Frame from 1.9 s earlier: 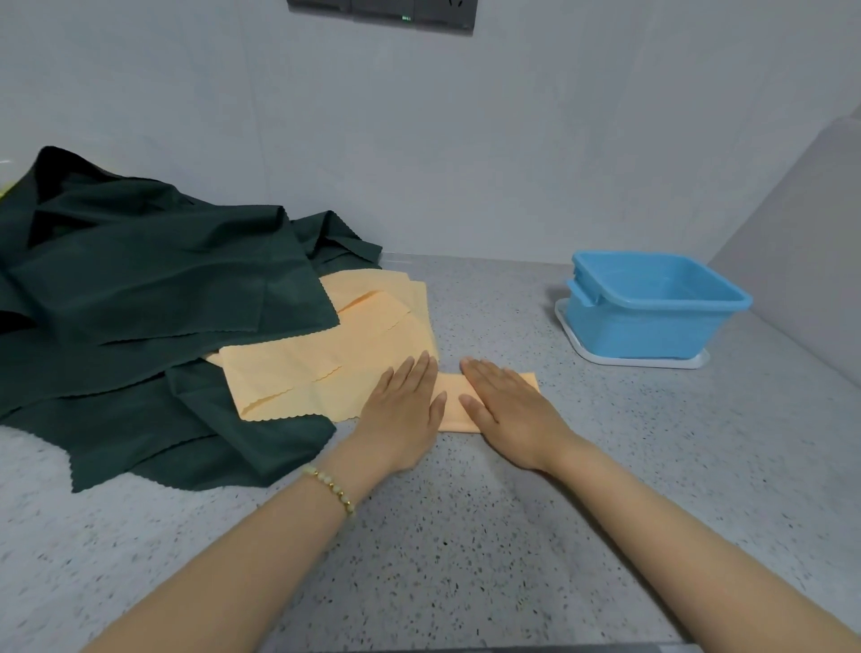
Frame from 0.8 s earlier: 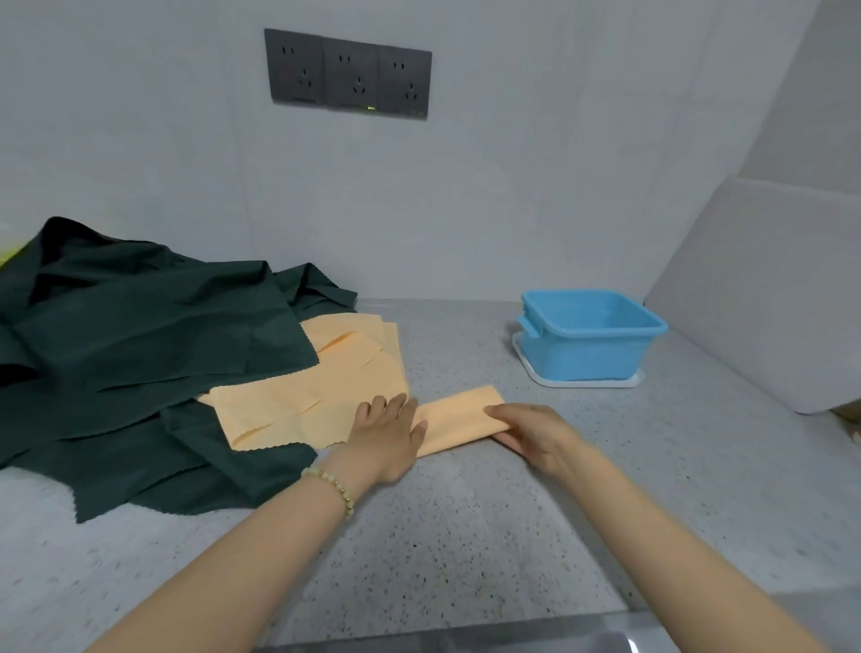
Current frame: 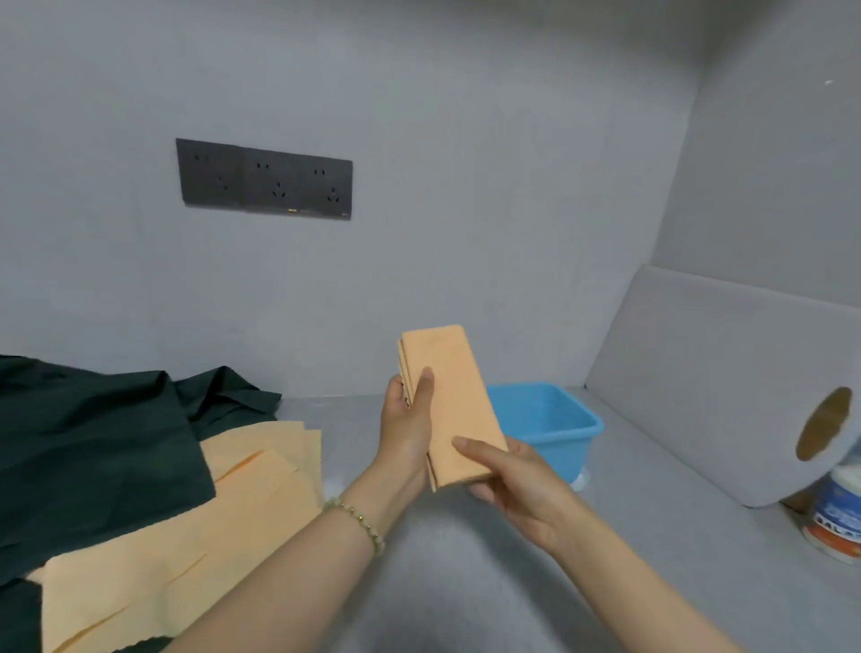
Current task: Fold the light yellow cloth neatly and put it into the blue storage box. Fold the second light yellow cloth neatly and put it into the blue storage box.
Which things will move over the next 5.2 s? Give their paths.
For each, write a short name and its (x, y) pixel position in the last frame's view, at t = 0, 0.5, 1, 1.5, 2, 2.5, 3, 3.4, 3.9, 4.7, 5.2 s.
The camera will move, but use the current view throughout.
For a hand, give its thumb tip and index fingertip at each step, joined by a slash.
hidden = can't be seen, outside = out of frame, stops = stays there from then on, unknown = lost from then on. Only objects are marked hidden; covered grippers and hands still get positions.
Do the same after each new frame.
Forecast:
light yellow cloth: (452, 405) (524, 388) (516, 434) (520, 438) (534, 428) stops
light yellow cloth: (209, 545) (209, 545) (209, 545) (209, 545) (209, 545) (209, 545) (138, 508) (178, 541) (317, 606) (324, 627) (324, 630)
left hand: (430, 370)/(431, 383) (473, 392)/(478, 346) (476, 404)/(479, 401) (492, 436)/(479, 439) (331, 446)/(334, 413) (187, 501)/(172, 459) (150, 475)/(138, 439) (210, 459)/(200, 418) (275, 529)/(273, 486) (237, 498)/(231, 469) (240, 480)/(248, 475)
right hand: (453, 446)/(442, 436) (564, 386)/(576, 363) (546, 424)/(537, 430) (532, 421)/(535, 431) (443, 398)/(434, 395) (263, 484)/(274, 451) (248, 450)/(259, 431) (306, 435)/(296, 421) (414, 515)/(415, 489) (412, 547)/(421, 505) (392, 516)/(394, 515)

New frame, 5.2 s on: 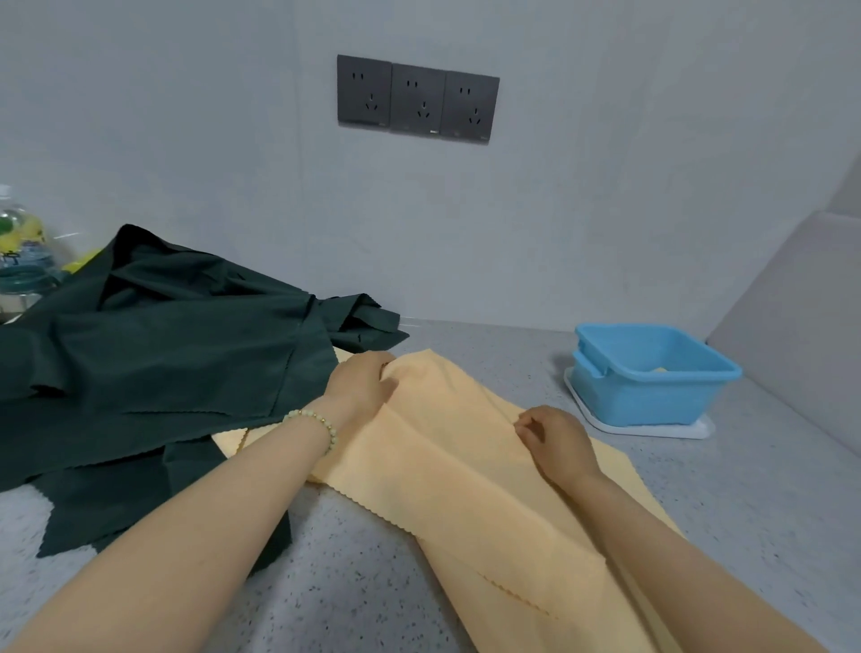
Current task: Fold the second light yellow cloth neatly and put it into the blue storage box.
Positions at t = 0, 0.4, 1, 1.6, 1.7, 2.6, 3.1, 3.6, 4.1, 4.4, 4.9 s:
light yellow cloth: (484, 491) (506, 476) (487, 449) (495, 456) (494, 459) (488, 472) (438, 460) (439, 460) (447, 472) (436, 456) (444, 455)
left hand: (392, 373)/(396, 370) (424, 321)/(457, 333) (396, 363)/(372, 324) (400, 359)/(359, 345) (387, 343)/(349, 344) (394, 400)/(398, 395) (303, 346)/(312, 322) (382, 447)/(376, 410) outside/(450, 532) (362, 569)/(407, 511) (303, 551)/(258, 569)
right hand: (516, 426)/(516, 425) (510, 386)/(534, 332) (514, 388)/(528, 333) (462, 390)/(472, 408) (444, 391)/(442, 406) (480, 452)/(478, 421) (478, 455)/(476, 422) (514, 459)/(510, 426) outside/(457, 539) (500, 587)/(461, 535) (610, 567)/(588, 581)

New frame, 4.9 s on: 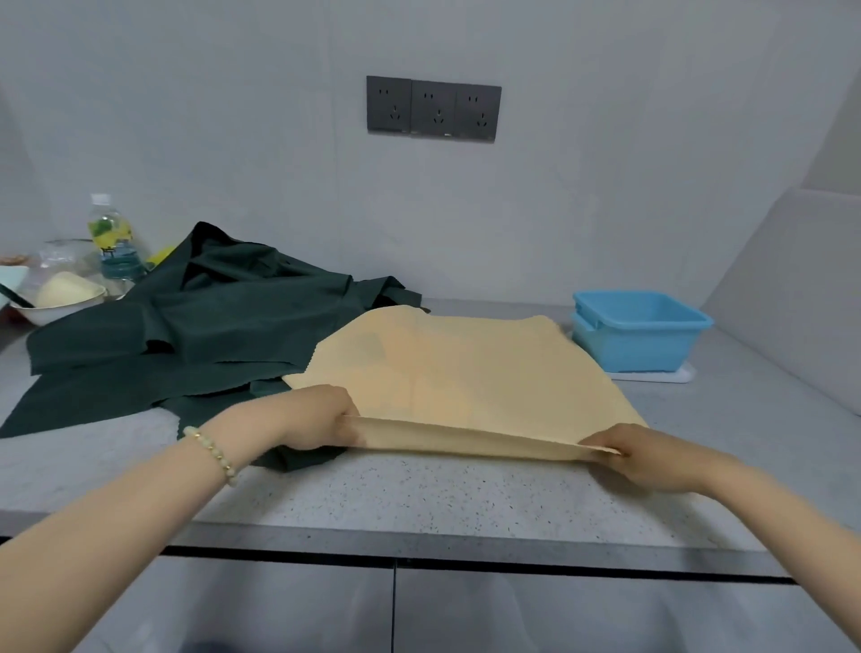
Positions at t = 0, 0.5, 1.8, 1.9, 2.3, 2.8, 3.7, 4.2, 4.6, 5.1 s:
light yellow cloth: (464, 384) (482, 415) (464, 405) (464, 404) (467, 409) (468, 406) (456, 403) stops
left hand: (364, 437)/(336, 443) (374, 434)/(357, 423) (362, 354)/(385, 328) (372, 350)/(384, 318) (436, 397)/(425, 374) (412, 380)/(402, 382) (444, 413)/(445, 383) (448, 420)/(439, 387) (423, 413)/(413, 383) (433, 401)/(427, 369)
right hand: (593, 453)/(577, 468) (592, 451)/(600, 439) (505, 396)/(505, 375) (504, 396)/(505, 375) (521, 401)/(524, 393) (548, 394)/(554, 399) (461, 417)/(460, 390) (579, 427)/(600, 406) (606, 430)/(623, 410) (534, 396)/(534, 384)

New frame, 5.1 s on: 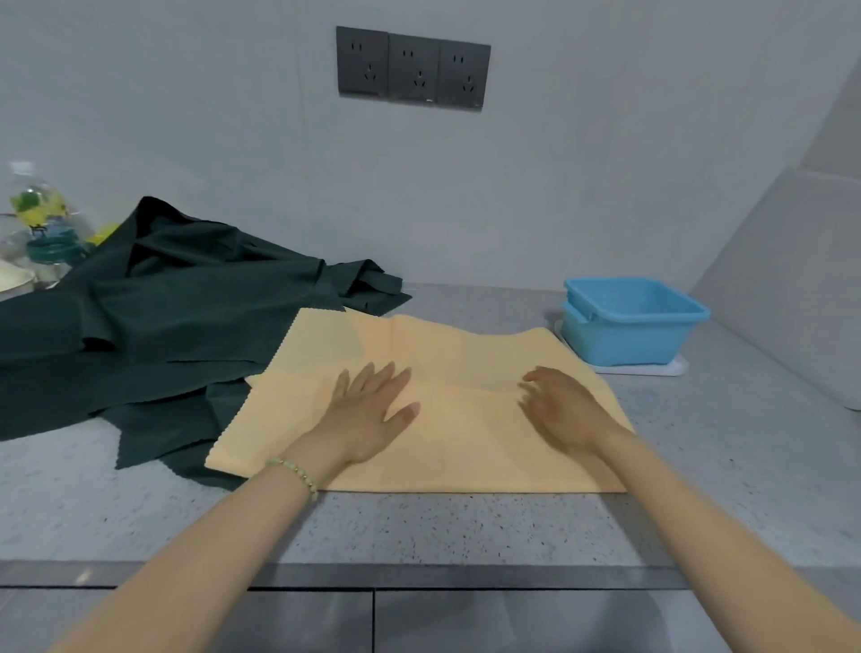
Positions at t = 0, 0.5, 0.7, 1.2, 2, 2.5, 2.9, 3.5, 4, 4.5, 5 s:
light yellow cloth: (437, 404) (436, 405) (436, 407) (448, 410) (448, 408) (460, 434) (451, 438) (447, 438) (446, 441) stops
left hand: (415, 405)/(409, 367) (430, 410)/(426, 377) (430, 409)/(426, 377) (437, 336)/(435, 321) (399, 319)/(398, 316) (382, 457)/(388, 444) (399, 472)/(409, 469) (414, 482)/(424, 461) (428, 412)/(434, 382) (419, 411)/(420, 378) (405, 410)/(398, 377)
right hand: (523, 395)/(523, 381) (531, 394)/(534, 400) (527, 393)/(529, 395) (512, 361)/(516, 332) (518, 339)/(528, 340) (574, 456)/(562, 431) (547, 499)/(535, 468) (485, 504)/(471, 491) (480, 437)/(464, 433) (446, 425)/(450, 391) (555, 424)/(576, 396)

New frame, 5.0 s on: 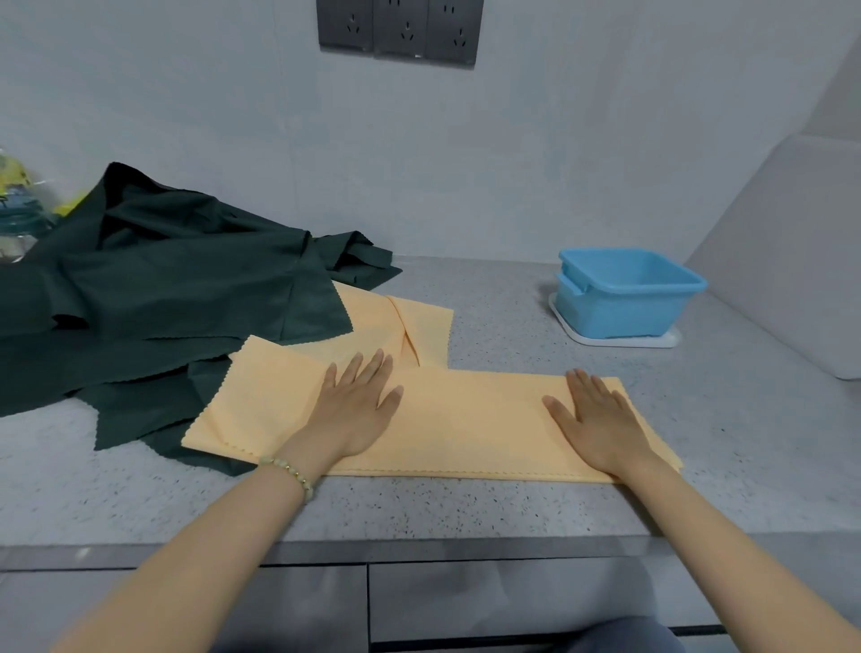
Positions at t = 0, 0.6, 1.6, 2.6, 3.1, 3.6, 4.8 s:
light yellow cloth: (437, 421) (430, 419) (417, 412) (511, 401) (524, 394) (525, 395) (524, 368)
left hand: (396, 386)/(388, 352) (360, 384)/(351, 354) (436, 339)/(436, 344) (478, 368)/(466, 339) (497, 368)/(474, 337) (499, 384)/(496, 354) (471, 389)/(461, 420)
right hand: (549, 398)/(570, 369) (553, 397)/(573, 371) (493, 437)/(486, 438) (551, 367)/(561, 377) (559, 360)/(568, 371) (566, 374)/(573, 373) (575, 372)/(616, 407)

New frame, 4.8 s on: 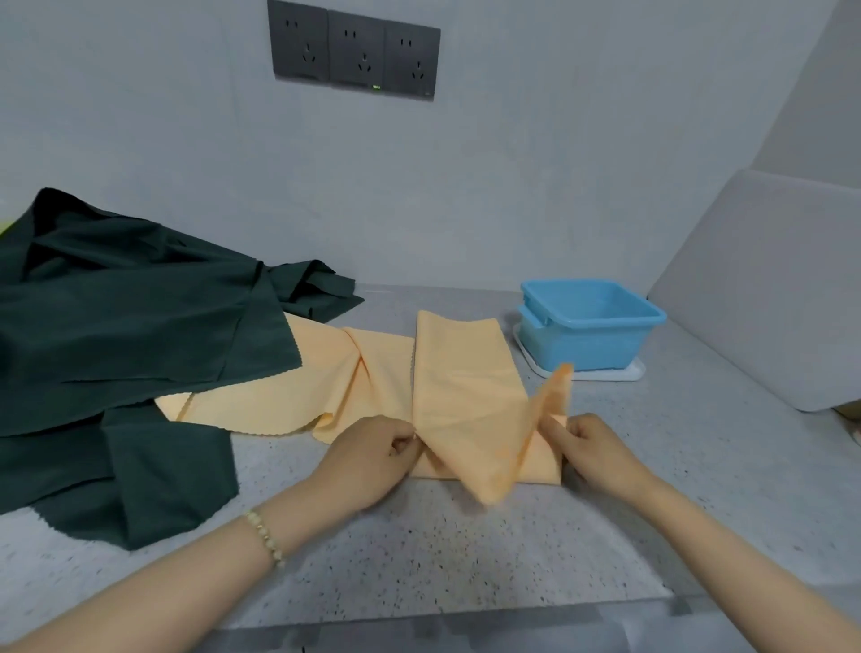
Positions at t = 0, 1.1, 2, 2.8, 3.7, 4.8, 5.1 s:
left hand: (421, 435)/(410, 471) (475, 428)/(467, 391) (489, 498)/(461, 414) (409, 442)/(456, 406) (442, 386)/(414, 431) (439, 383)/(436, 356) (445, 400)/(439, 368)
right hand: (532, 414)/(574, 453) (525, 419)/(535, 431) (495, 455)/(498, 411) (534, 486)/(514, 444) (517, 413)/(536, 443) (468, 385)/(462, 359) (494, 399)/(505, 374)

